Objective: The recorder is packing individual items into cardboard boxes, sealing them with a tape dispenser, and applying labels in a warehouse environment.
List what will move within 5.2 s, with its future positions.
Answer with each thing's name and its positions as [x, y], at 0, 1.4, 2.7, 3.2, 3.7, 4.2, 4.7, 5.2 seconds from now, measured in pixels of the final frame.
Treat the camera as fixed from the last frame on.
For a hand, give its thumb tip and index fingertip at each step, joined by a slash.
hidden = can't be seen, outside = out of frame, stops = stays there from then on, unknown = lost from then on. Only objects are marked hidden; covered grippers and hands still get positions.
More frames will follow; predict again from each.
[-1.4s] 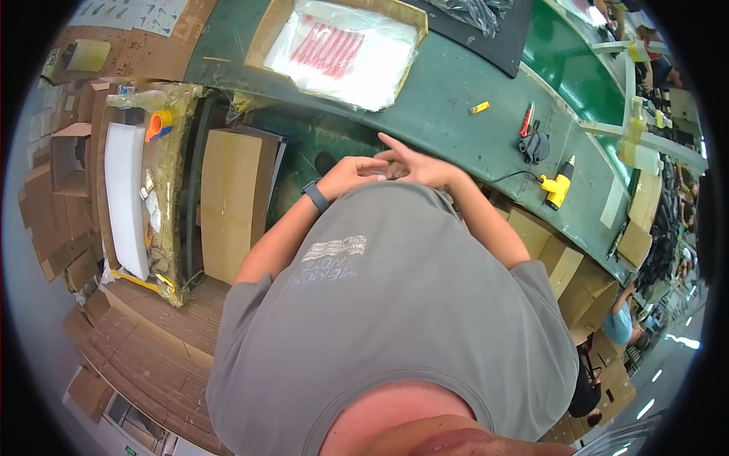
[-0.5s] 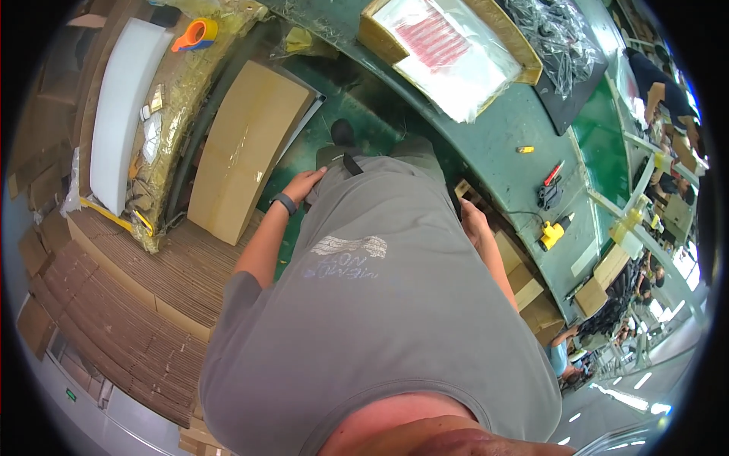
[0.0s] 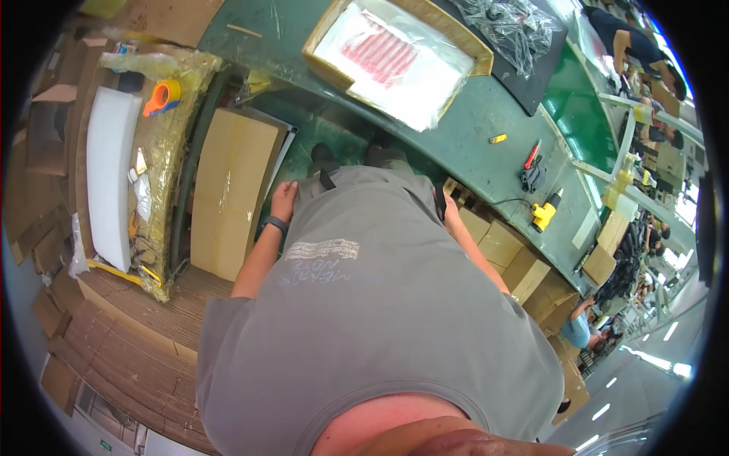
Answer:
long cardboard box: hidden hidden [129, 390] [129, 390] [129, 390] outside outside [255, 400]
left hand: [296, 181]/[298, 184] [365, 33]/[359, 22] [331, 198]/[316, 188] [298, 291]/[291, 293] [330, 308]/[335, 311] [311, 326]/[317, 326] [306, 419]/[298, 413] [313, 316]/[309, 301]
right hand: [437, 188]/[430, 192] [509, 60]/[532, 54] [434, 116]/[422, 103] [256, 289]/[249, 284] [212, 451]/outside [211, 441]/[215, 452] [288, 406]/[279, 422] [230, 355]/[227, 349]

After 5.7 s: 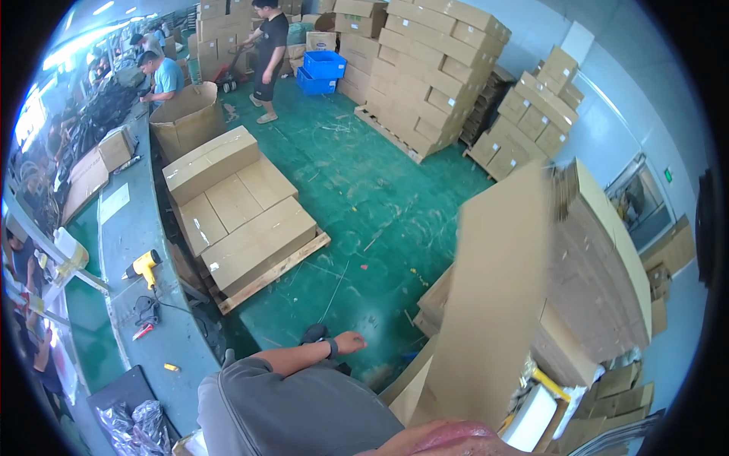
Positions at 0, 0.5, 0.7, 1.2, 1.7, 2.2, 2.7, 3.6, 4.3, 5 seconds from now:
long cardboard box: [490, 302] [425, 363] [420, 368] [432, 384] [469, 392] [461, 392] [462, 385] [457, 383] [448, 407] [443, 396]
left hand: [368, 344]/[364, 341] [430, 288]/[412, 277] [428, 274]/[423, 274] [442, 277]/[442, 267] [494, 295]/[506, 297] [491, 311]/[510, 325] [486, 310]/[506, 318] [461, 328]/[460, 330] [455, 372]/[476, 370] [453, 378]/[482, 388]
right hand: [470, 442]/[479, 437] outside/[419, 452] outside/[419, 455] outside outside outside outside [427, 438]/[432, 449] [456, 432]/[461, 432] outside

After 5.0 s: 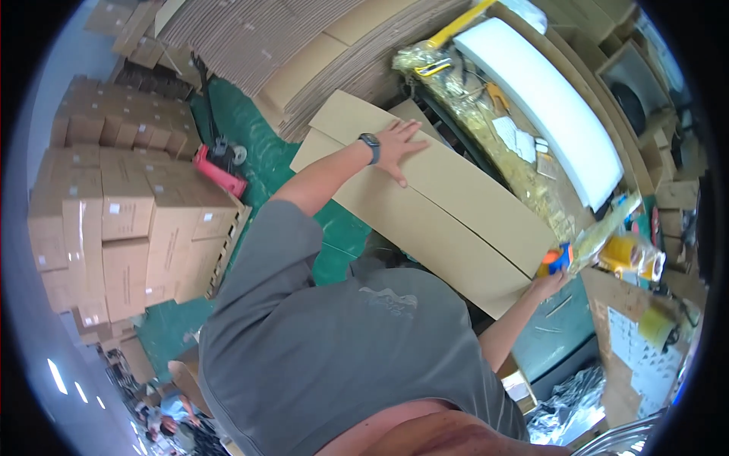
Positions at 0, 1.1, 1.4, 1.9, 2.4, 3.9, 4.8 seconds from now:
long cardboard box: [424, 199] [412, 195] [414, 196] [403, 189] [358, 158] [438, 213] [436, 206]
orange and blue tape dispenser: [556, 261] [474, 165] [374, 266] [384, 248] [332, 160] [559, 300] [578, 220]
left hand: [401, 183]/[426, 140] [416, 193]/[442, 157] [412, 188]/[438, 151] [386, 190]/[399, 173] [273, 117]/[287, 107] [478, 218]/[471, 184] [476, 221]/[472, 185]
right hand: [562, 264]/[566, 259] [476, 153]/[479, 150] [366, 271]/[384, 271] [377, 257]/[400, 248] [338, 183]/[325, 155] [560, 319]/[561, 303] [545, 242]/[562, 243]

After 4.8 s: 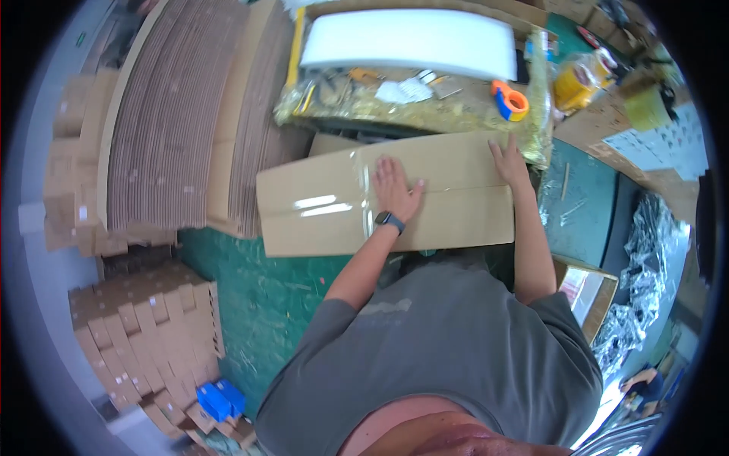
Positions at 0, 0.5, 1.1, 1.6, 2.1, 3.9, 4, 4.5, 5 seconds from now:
long cardboard box: [387, 196] [375, 199] [398, 188] [430, 178] [437, 186] stops
bagged black bicycle saddle: hidden hidden hidden hidden [578, 389] [607, 325] [580, 329] [584, 390] [500, 243]
bagged black bicycle saddle: hidden hidden hidden hidden hidden [570, 373] [572, 379] [615, 279] [592, 158]
left hand: [420, 182]/[393, 158] [267, 197]/[261, 204] [266, 198]/[276, 195] [330, 194]/[356, 194] [479, 270]/[480, 264] [606, 302]/[608, 308] [602, 302]/[605, 309] [565, 370]/[581, 364] [457, 268]/[476, 236]
right hand: [493, 145]/[511, 132] [507, 162]/[525, 163] [533, 284]/[537, 271] [463, 256]/[458, 252] [581, 360]/[580, 352] [565, 378]/[565, 374] [566, 382]/[566, 377] [594, 335]/[601, 326] [569, 220]/[566, 205]

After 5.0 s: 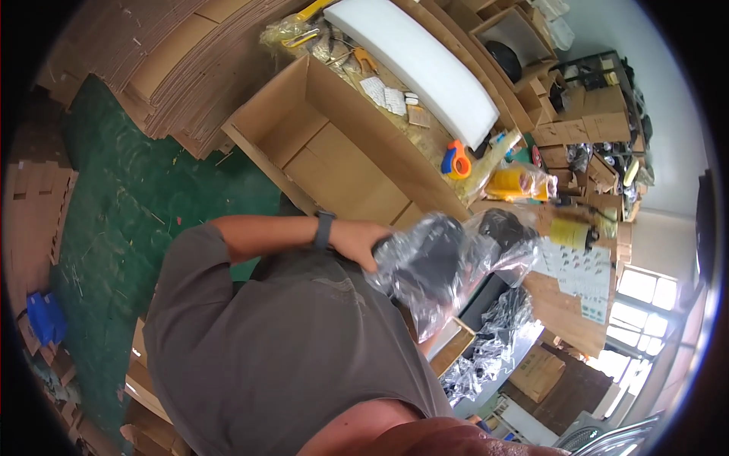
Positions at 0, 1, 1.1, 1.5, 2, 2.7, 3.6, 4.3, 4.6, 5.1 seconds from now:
bagged black bicycle saddle: [424, 264] [302, 127] [308, 121] [297, 128] [297, 128] [297, 128] [297, 128] [310, 134] [298, 118] [298, 124]
bagged black bicycle saddle: [503, 239] [329, 160] [325, 151] stops
bagged black bicycle saddle: [502, 311] [502, 311] [502, 311] [502, 311] [494, 298] [484, 292] [343, 172] [350, 169] stops
bagged black bicycle saddle: hidden hidden hidden [545, 327] [545, 327] [513, 304] [483, 264] [369, 214] [347, 189] [347, 184]
left hand: [376, 270]/[399, 250] [298, 155]/[300, 131] [313, 162]/[321, 137] [415, 234]/[428, 218] [480, 288]/[490, 272] [460, 291]/[464, 267] [327, 194]/[317, 185] [294, 147]/[294, 117] [290, 143]/[287, 121] [395, 224]/[410, 203]
right hand: [467, 273]/[466, 261] [357, 190]/[359, 171] [407, 218]/[412, 202] [495, 321]/[497, 325] [488, 298]/[496, 300] [502, 303]/[511, 310] [450, 295]/[458, 279] [365, 208]/[386, 216] [341, 199]/[355, 195] [488, 314]/[490, 310]

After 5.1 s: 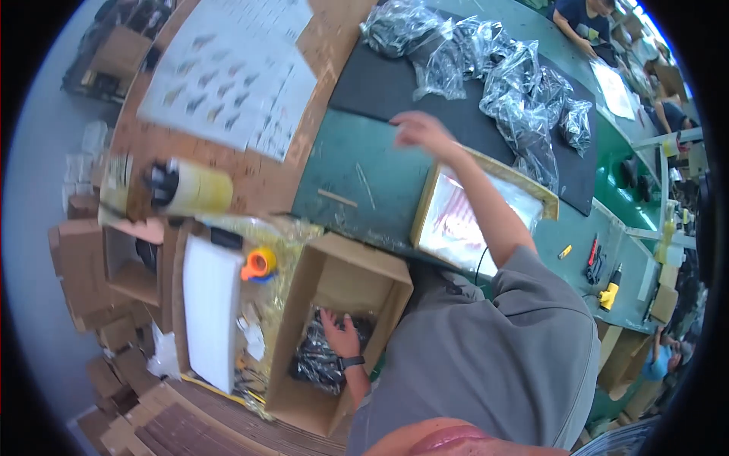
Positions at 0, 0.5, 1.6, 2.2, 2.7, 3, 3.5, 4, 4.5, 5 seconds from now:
bagged black bicycle saddle: [439, 64] [428, 62] [357, 292] [346, 291] [334, 297] stops
bagged black bicycle saddle: [395, 28] [395, 28] [500, 79] [359, 299] [363, 298] [358, 289] stops
bagged black bicycle saddle: [532, 142] [532, 142] [532, 142] [532, 142] [532, 142] [532, 142] [528, 141] [344, 170] [346, 299] [334, 346]
bagged black bicycle saddle: [505, 93] [505, 93] [505, 93] [505, 93] [505, 93] [505, 93] [505, 93] [504, 96] [437, 125] [422, 127]
left hand: [348, 317]/[322, 309] [390, 181]/[371, 164] [375, 331]/[357, 317] [364, 294]/[354, 301] [347, 343]/[331, 336] [361, 302]/[344, 290] [413, 217]/[403, 199] [371, 202]/[366, 197] [369, 324]/[356, 316] [360, 358]/[355, 354]
right hand: [406, 140]/[400, 132] [419, 86]/[434, 82] [527, 124]/[515, 121] [345, 283]/[339, 280] [358, 304]/[355, 293] [417, 173]/[412, 160] [529, 164]/[530, 159] [501, 119]/[506, 109] [443, 133]/[444, 115] [426, 135]/[416, 119]

